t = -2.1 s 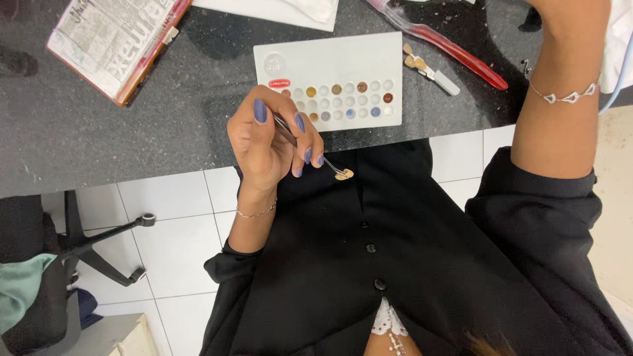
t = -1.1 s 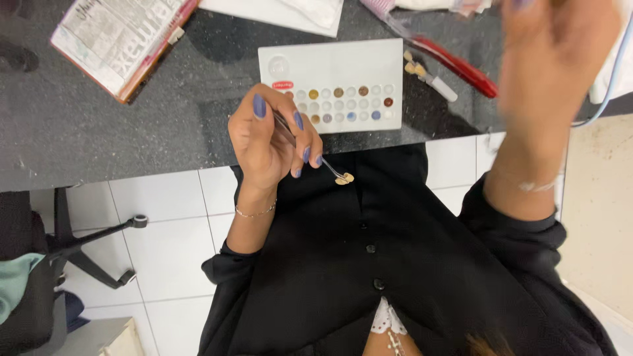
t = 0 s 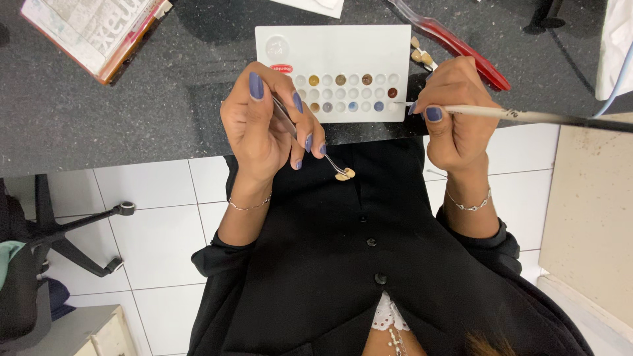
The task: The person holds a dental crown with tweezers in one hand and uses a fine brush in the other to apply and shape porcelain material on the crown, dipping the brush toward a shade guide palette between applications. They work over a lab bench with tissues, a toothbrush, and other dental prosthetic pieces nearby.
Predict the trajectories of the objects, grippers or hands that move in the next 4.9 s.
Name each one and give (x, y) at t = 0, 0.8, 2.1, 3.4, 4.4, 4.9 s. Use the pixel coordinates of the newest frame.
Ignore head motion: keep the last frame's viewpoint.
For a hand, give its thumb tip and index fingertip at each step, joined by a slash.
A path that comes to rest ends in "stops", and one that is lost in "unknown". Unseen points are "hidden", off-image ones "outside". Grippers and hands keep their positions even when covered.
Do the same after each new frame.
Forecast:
curved metal tweezers: (300, 133) (301, 115) stops
beige dental crown: (345, 174) (357, 155) stops
fine white-handled brush: (514, 115) (502, 140) (498, 141) stops
left hand: (249, 82)/(290, 106) (237, 73)/(282, 81) stops
right hand: (429, 103)/(420, 105) (440, 157)/(429, 146) (426, 158)/(418, 149) stops

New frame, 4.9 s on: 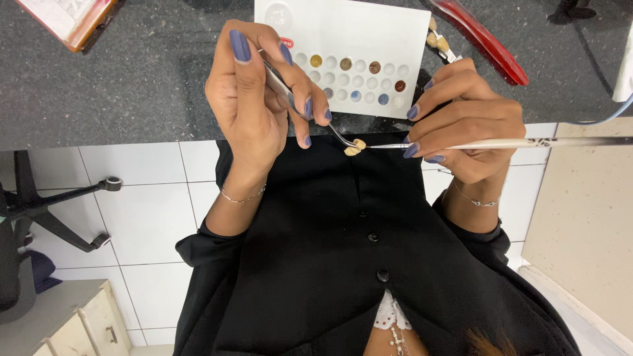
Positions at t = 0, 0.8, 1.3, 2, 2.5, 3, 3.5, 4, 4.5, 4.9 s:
curved metal tweezers: (300, 101) (300, 101) (296, 112) (294, 113) (290, 105) (268, 105) (281, 75) (276, 80) (281, 86) (280, 93)
beige dental crown: (355, 147) (355, 147) (352, 160) (351, 160) (351, 153) (347, 154) (373, 90) (355, 113) (355, 120) (350, 122)
fine white-handled brush: (504, 143) (504, 147) (503, 148) (500, 147) (513, 125) (528, 100) (547, 64) (518, 104) (482, 118) (516, 114)
left hand: (231, 52)/(282, 66) (232, 50)/(283, 58) (230, 43)/(274, 1) (231, 45)/outside (226, 49)/(273, 22) (180, 56)/(232, 85) (179, 48)/(231, 76) (168, 39)/(224, 79) (171, 43)/(230, 87) (197, 48)/(232, 69)
right hand: (428, 157)/(421, 145) (425, 159)/(420, 148) (462, 158)/(451, 146) (442, 164)/(428, 152) (480, 139)/(458, 130) (497, 107)/(525, 89) (545, 77)/(554, 69) (510, 89)/(550, 64) (446, 114)/(447, 98) (474, 112)/(466, 100)

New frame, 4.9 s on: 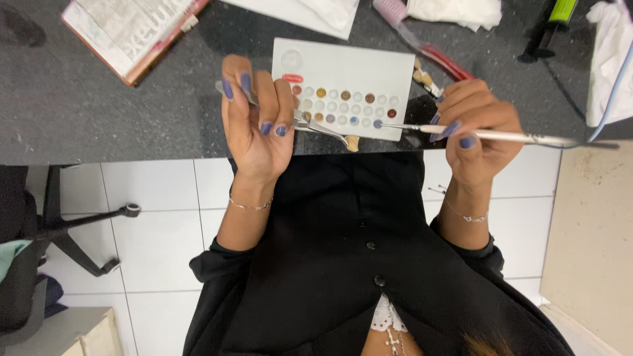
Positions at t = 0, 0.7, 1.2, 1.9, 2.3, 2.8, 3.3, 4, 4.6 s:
curved metal tweezers: (291, 119) (291, 127) (291, 126) (289, 120) (286, 124) (286, 125) (285, 125) (279, 128) (277, 129)
beige dental crown: (352, 143) (350, 165) (352, 163) (358, 151) (355, 148) (353, 150) (352, 152) (348, 155) (345, 156)
fine white-handled brush: (500, 135) (511, 138) (510, 142) (492, 161) (477, 158) (481, 155) (481, 154) (481, 156) (480, 150)
left hand: (224, 82)/(251, 99) (220, 86)/(247, 100) (220, 86)/(249, 100) (209, 89)/(245, 113) (184, 96)/(234, 120) (186, 95)/(235, 121) (185, 94)/(235, 121) (180, 97)/(228, 123) (178, 99)/(226, 122)
right hand: (462, 134)/(455, 125) (456, 136)/(444, 129) (463, 141)/(451, 133) (466, 178)/(451, 166) (450, 167)/(439, 160) (444, 164)/(436, 157) (442, 163)/(434, 157) (441, 165)/(432, 159) (459, 154)/(444, 149)

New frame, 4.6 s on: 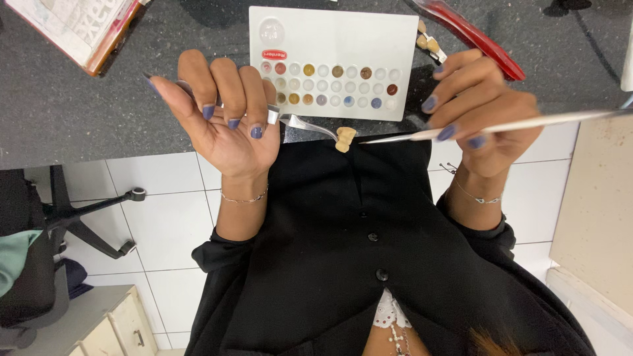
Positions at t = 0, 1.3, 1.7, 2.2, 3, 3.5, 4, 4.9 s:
fine white-handled brush: (497, 128) (519, 109) (522, 106) (504, 137) (498, 139) (495, 141) (497, 139) (491, 143)
right hand: (472, 134)/(455, 126) (475, 112)/(460, 101) (477, 113)/(464, 100) (467, 154)/(465, 134) (439, 160)/(436, 135) (437, 161)/(441, 137) (440, 159)/(439, 135) (433, 166)/(435, 139)

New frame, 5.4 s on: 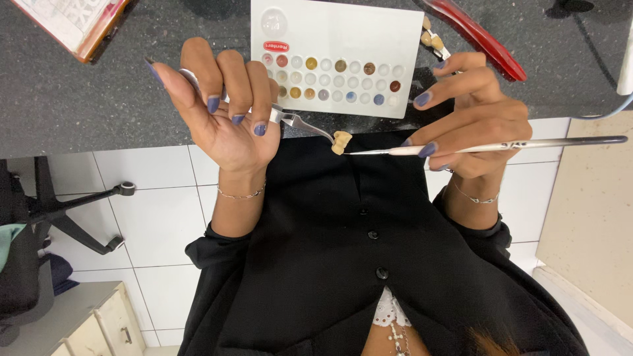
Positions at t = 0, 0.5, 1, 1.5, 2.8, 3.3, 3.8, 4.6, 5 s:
curved metal tweezers: (270, 111) (270, 111) (273, 110) (273, 111) (274, 107) (298, 127) (292, 110) stops
beige dental crown: (340, 142) (341, 142) (344, 142) (343, 142) (342, 141) (344, 172) (344, 161) (358, 161) (347, 166)
fine white-handled brush: (485, 147) (478, 148) (496, 140) (496, 140) (495, 135) (468, 98) (462, 85) stops
left hand: (154, 76)/(214, 103) (154, 75)/(214, 103) (159, 74)/(220, 102) (158, 76)/(218, 103) (164, 68)/(226, 104) (231, 75)/(274, 116) (221, 44)/(263, 89) (223, 53)/(270, 90) (224, 51)/(267, 89)
right hand: (431, 169)/(433, 149) (428, 170)/(431, 150) (454, 152)/(442, 138) (447, 151)/(435, 140) (450, 142)/(437, 135) (438, 101)/(424, 90) (418, 83)/(411, 75) (439, 92)/(414, 75) (434, 89)/(413, 70)

